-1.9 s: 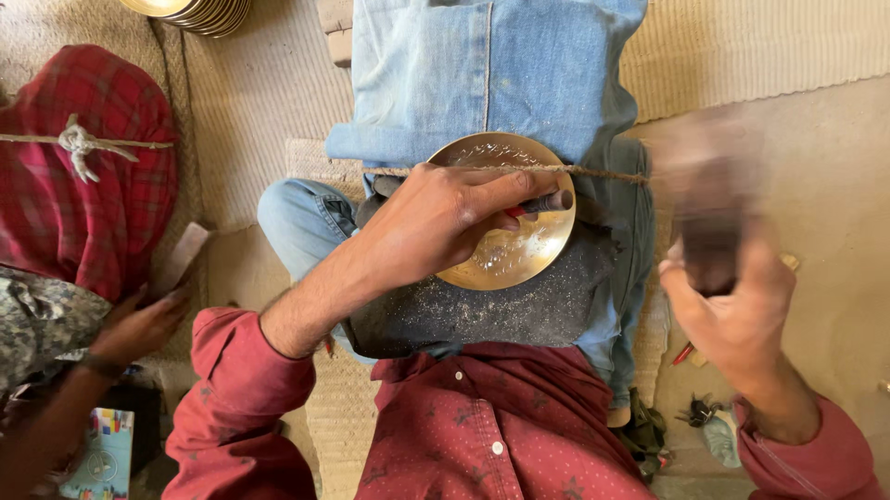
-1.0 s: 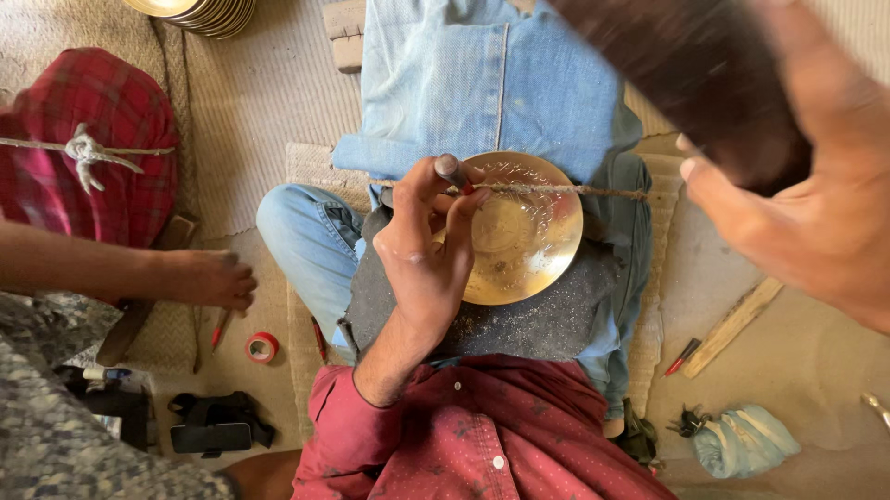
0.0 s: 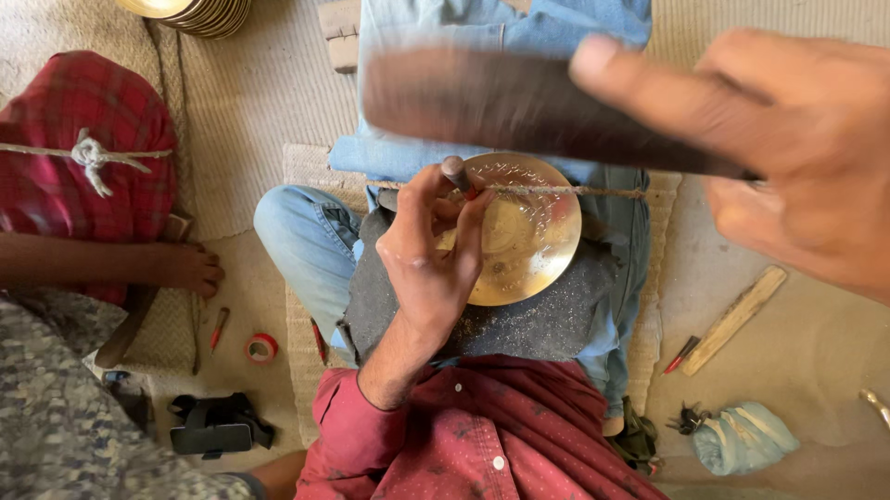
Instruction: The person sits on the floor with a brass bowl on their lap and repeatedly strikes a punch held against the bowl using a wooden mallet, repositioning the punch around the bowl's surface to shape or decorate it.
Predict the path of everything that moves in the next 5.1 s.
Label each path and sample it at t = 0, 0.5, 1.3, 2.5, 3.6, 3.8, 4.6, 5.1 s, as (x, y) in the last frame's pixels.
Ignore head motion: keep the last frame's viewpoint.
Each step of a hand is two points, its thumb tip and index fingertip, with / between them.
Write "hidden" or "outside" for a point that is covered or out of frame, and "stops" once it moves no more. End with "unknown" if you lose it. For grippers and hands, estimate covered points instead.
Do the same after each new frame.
dark wooden mallet: (553, 111) (587, 131) (586, 148) (691, 309) (644, 260) (648, 253) (651, 231) (709, 217)
metal punch with red tape: (462, 179) (481, 200) (485, 203) (580, 227) (581, 226) (579, 223) (575, 207) (567, 195)
left hand: (477, 192)/(448, 173) (494, 216)/(463, 178) (499, 219)/(476, 193) (551, 214)/(621, 205) (539, 208)/(600, 202) (536, 205)/(605, 193) (529, 206)/(590, 181) (509, 202)/(579, 164)
right hand: (721, 176)/(603, 76) (737, 178)/(626, 94) (730, 207)/(624, 120) (613, 335)/(662, 320) (634, 309)/(678, 284) (641, 298)/(676, 275) (654, 288)/(687, 253) (647, 276)/(700, 221)

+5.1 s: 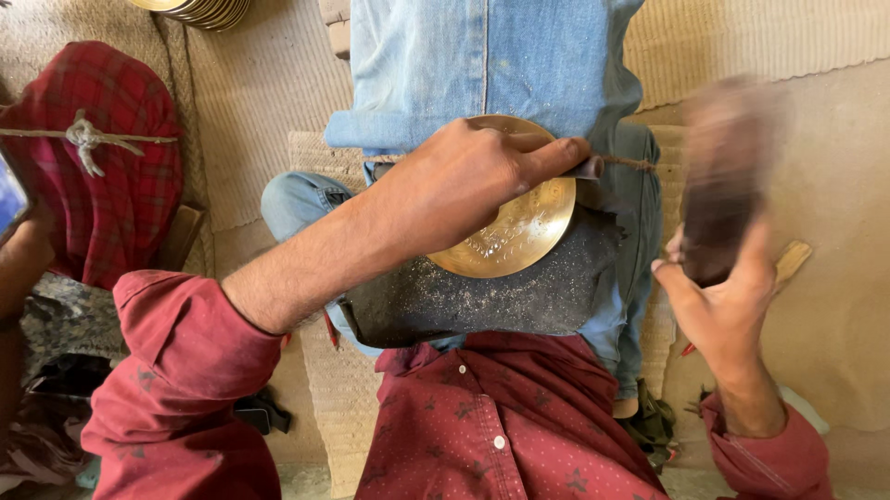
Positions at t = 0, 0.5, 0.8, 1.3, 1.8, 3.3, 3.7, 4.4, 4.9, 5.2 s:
dark wooden mallet: (723, 187) (653, 185) (723, 139) (632, 149) (697, 97) (602, 125) (597, 118) (570, 104) (581, 148) (564, 121)
metal punch with red tape: (570, 168) (553, 161) (548, 154) (518, 148) (500, 145) (468, 173) (458, 176) (454, 194) (461, 214) (457, 206)
left hand: (511, 178)/(582, 135) (498, 179)/(573, 125) (478, 187)/(553, 120) (494, 176)/(529, 114) (486, 176)/(497, 117) (468, 190)/(460, 143) (466, 195)/(447, 156) (473, 204)/(445, 179) (479, 210)/(449, 205) (481, 213)/(450, 206)
right hand: (658, 253)/(713, 192) (689, 231)/(712, 176) (668, 236)/(739, 130) (699, 200)/(688, 116) (682, 205)/(729, 61) (735, 157)/(640, 58) (737, 140)/(628, 39) (759, 135)/(614, 57) (778, 133)/(592, 97) (767, 130)/(581, 81)

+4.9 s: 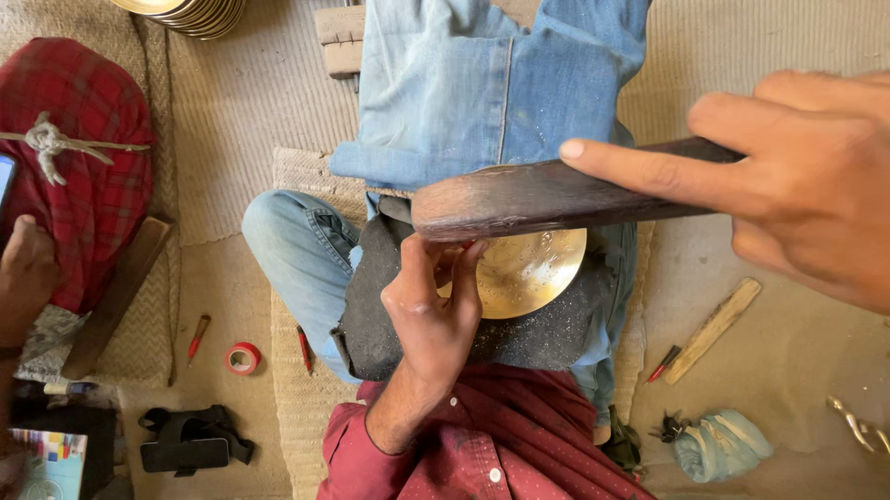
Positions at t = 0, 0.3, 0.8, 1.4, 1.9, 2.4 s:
dark wooden mallet: (577, 190) (565, 166) (570, 181) (608, 139) (591, 78) (557, 165)
metal punch with red tape: (456, 244) (452, 237) (458, 243) (461, 207) (451, 215) (454, 221)
left hand: (473, 241)/(445, 235) (476, 244)/(445, 236) (481, 246)/(451, 247) (490, 212)/(451, 195) (484, 214)/(445, 207) (482, 218)/(437, 207)
right hand: (752, 190)/(592, 145) (746, 189)/(588, 133) (754, 186)/(592, 150) (702, 162)/(657, 66) (728, 156)/(654, 68) (750, 164)/(572, 141)

